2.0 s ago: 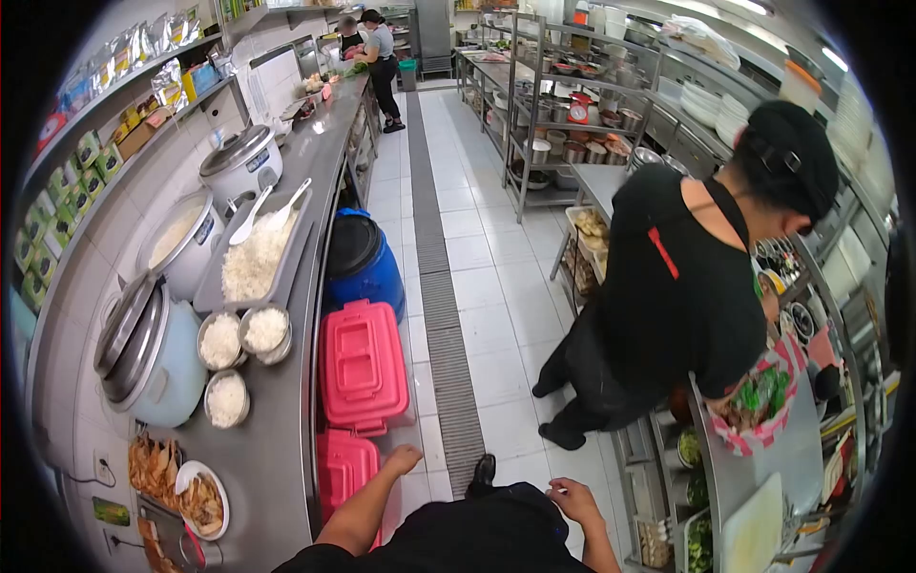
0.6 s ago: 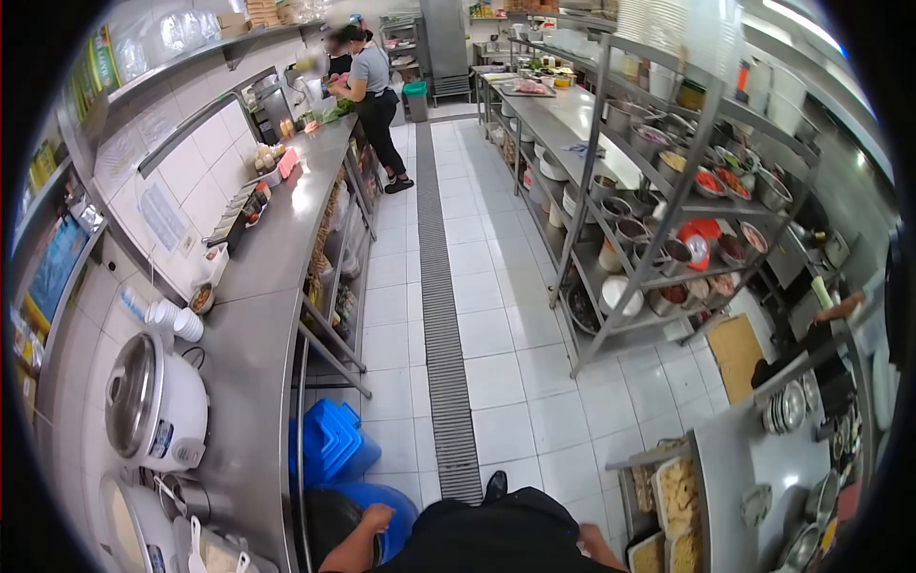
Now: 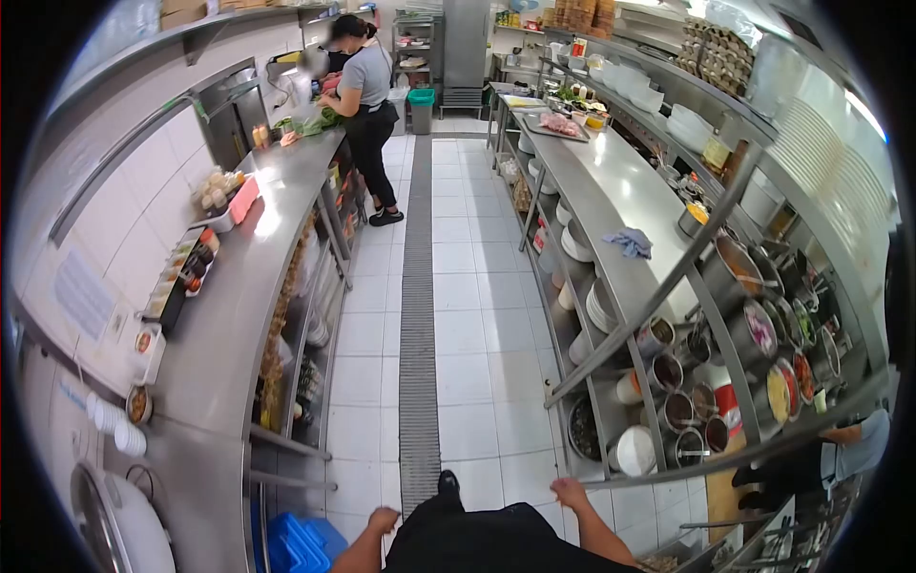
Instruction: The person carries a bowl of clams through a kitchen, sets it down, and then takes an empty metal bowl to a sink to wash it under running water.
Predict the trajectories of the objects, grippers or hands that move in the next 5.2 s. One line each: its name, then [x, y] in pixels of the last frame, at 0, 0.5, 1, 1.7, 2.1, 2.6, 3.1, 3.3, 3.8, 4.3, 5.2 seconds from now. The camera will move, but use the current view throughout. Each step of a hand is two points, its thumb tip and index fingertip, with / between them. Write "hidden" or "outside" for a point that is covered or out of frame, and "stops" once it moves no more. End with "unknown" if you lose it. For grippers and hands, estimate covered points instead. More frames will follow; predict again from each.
left hand: [401, 519]/[395, 522] [422, 321]/[419, 329] [432, 285]/[431, 289] [439, 162]/[437, 167] [442, 153]/[442, 156] [433, 113]/[433, 116] [433, 108]/[433, 110] [431, 104]/[431, 106] [409, 97]/[409, 99] [392, 96]/[392, 98] [366, 91]/[366, 93]
right hand: [552, 486]/[555, 489] [556, 413]/[555, 418] [534, 209]/[534, 212] [524, 190]/[523, 194] [502, 133]/[502, 134] [491, 117]/[492, 119] [479, 98]/[479, 99] [469, 89]/[469, 89] [455, 92]/[456, 94] [430, 89]/[431, 91] [412, 83]/[413, 85]

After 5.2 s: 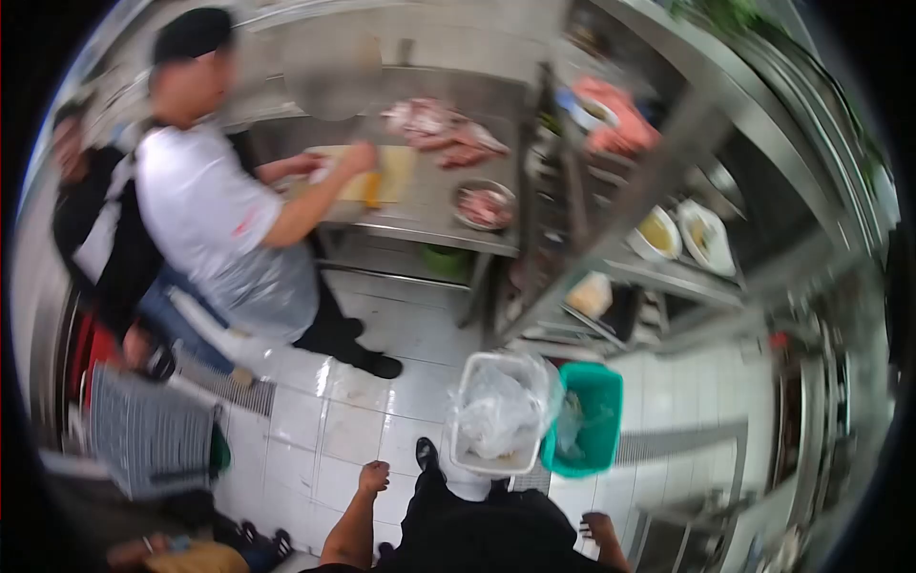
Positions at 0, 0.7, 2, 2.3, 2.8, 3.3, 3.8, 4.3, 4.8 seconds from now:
left hand: [387, 467]/[388, 469] [441, 447]/[436, 444] [692, 412]/[687, 413] [739, 389]/[736, 390] [762, 388]/[758, 389] [782, 373]/[779, 373] [803, 396]/[800, 396] [803, 412]/[801, 412] [810, 435]/[809, 435]
right hand: [585, 516]/[582, 516] [576, 554]/[571, 555] [706, 520]/[700, 521] [743, 485]/[739, 485] [793, 453]/[789, 455] [784, 453]/[780, 455] [785, 451]/[781, 451] [809, 467]/[806, 469] [812, 431]/[810, 430]

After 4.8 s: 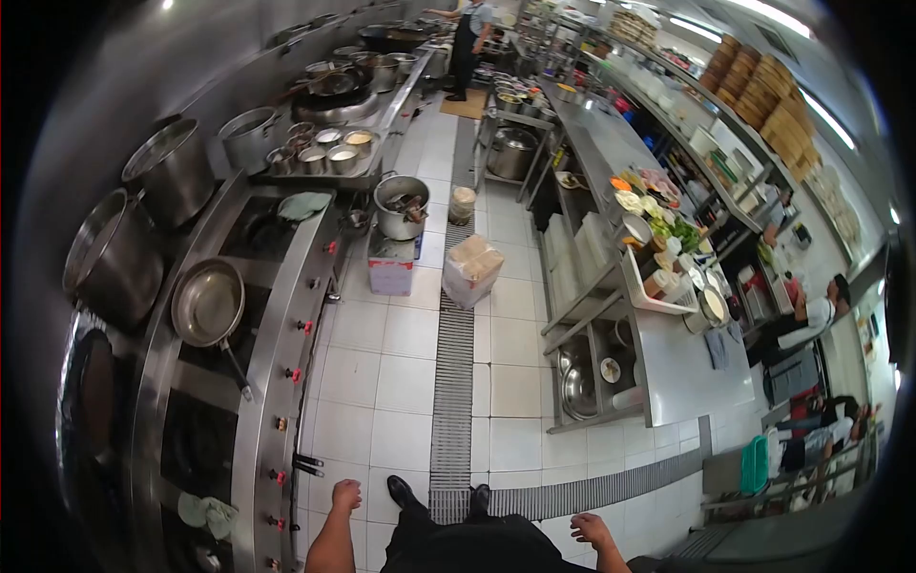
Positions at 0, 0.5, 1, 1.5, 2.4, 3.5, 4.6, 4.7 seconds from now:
left hand: [358, 483]/[359, 484] [452, 484]/[451, 485] [540, 501]/[532, 502] [660, 451]/[654, 453] [690, 452]/[683, 455] [761, 393]/[757, 393] [749, 360]/[747, 361] [752, 360]/[750, 362]
right hand: [573, 520]/[571, 523] outside/[599, 568] [645, 559]/[637, 559] [688, 515]/[679, 520] [727, 493]/[725, 495] [758, 466]/[752, 470] [765, 445]/[762, 448] [765, 443]/[762, 446]

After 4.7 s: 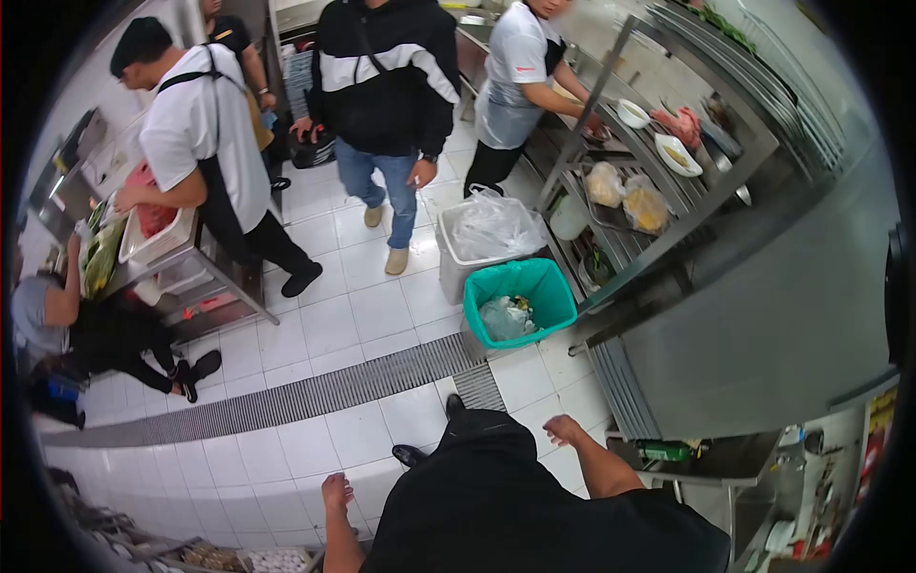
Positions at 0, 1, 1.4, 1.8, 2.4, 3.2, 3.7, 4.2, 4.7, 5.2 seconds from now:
left hand: [342, 475]/[345, 477] [429, 329]/[427, 335] [438, 309]/[430, 319] [448, 268]/[446, 274] [368, 198]/[363, 209] [434, 107]/[428, 113] [412, 93]/[410, 98] [387, 77]/[385, 80] [398, 55]/[396, 58] [385, 58]/[385, 60]
right hand: [543, 426]/[545, 429] [553, 316]/[550, 320] [562, 337]/[559, 340] [547, 346]/[546, 351] [479, 223]/[479, 229] [458, 99]/[459, 103] [448, 68]/[450, 71] [457, 79]/[457, 82] [455, 81]/[454, 85] [459, 62]/[460, 65]

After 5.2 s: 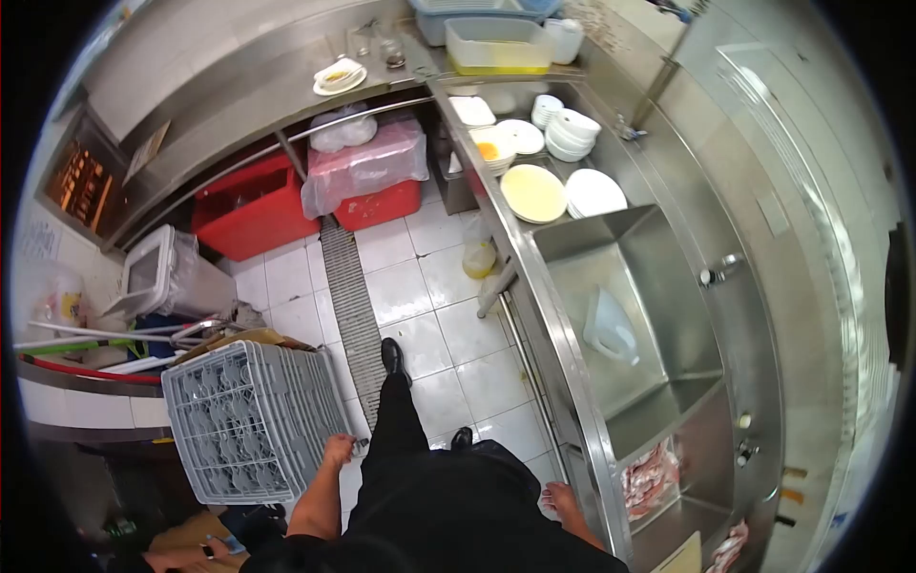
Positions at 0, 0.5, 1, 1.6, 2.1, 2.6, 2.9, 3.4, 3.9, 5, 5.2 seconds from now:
left hand: [354, 437]/[355, 442] [368, 323]/[372, 329] [369, 329]/[367, 330] [355, 317]/[354, 314] [475, 389]/[474, 385] [496, 515]/[495, 508] [512, 532]/[509, 525] outside outside outside outside
right hand: [547, 486]/[547, 485] [522, 399]/[525, 406] [497, 358]/[500, 364] [464, 461]/[463, 465] [387, 531]/[402, 530] outside outside outside outside outside outside

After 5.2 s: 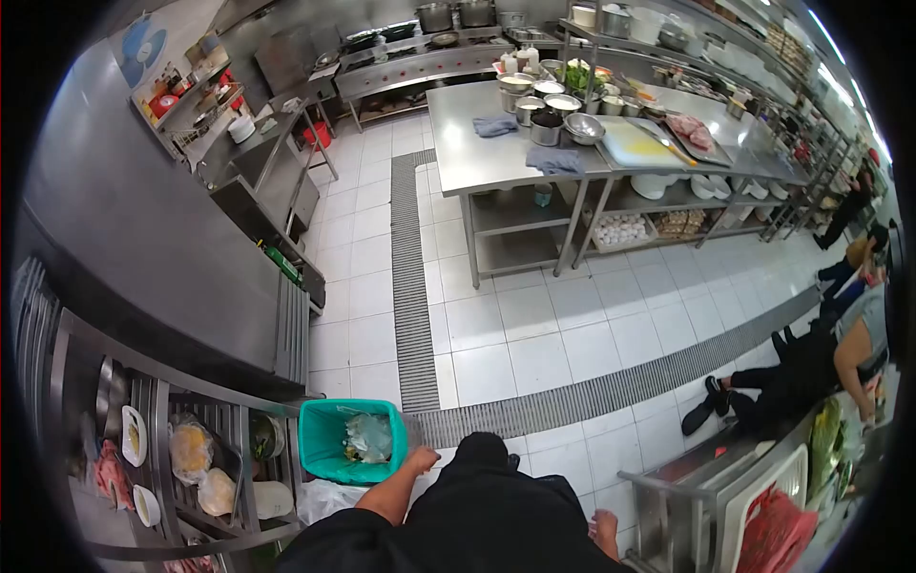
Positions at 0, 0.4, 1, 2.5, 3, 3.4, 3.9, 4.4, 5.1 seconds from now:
left hand: [440, 455]/[436, 461] [476, 379]/[471, 389] [605, 243]/[600, 247] [746, 218]/[742, 219] [742, 209]/[739, 211] [780, 201]/[777, 202] [796, 208]/[794, 209] [804, 218]/[802, 219] [791, 220]/[791, 222]
right hand: [599, 510]/[597, 512] [638, 418]/[636, 419] [660, 387]/[655, 390] [752, 296]/[750, 299] [806, 248]/[804, 250] [804, 260]/[802, 262] [826, 260]/[824, 260] [835, 254]/[834, 256] [829, 249]/[827, 251]

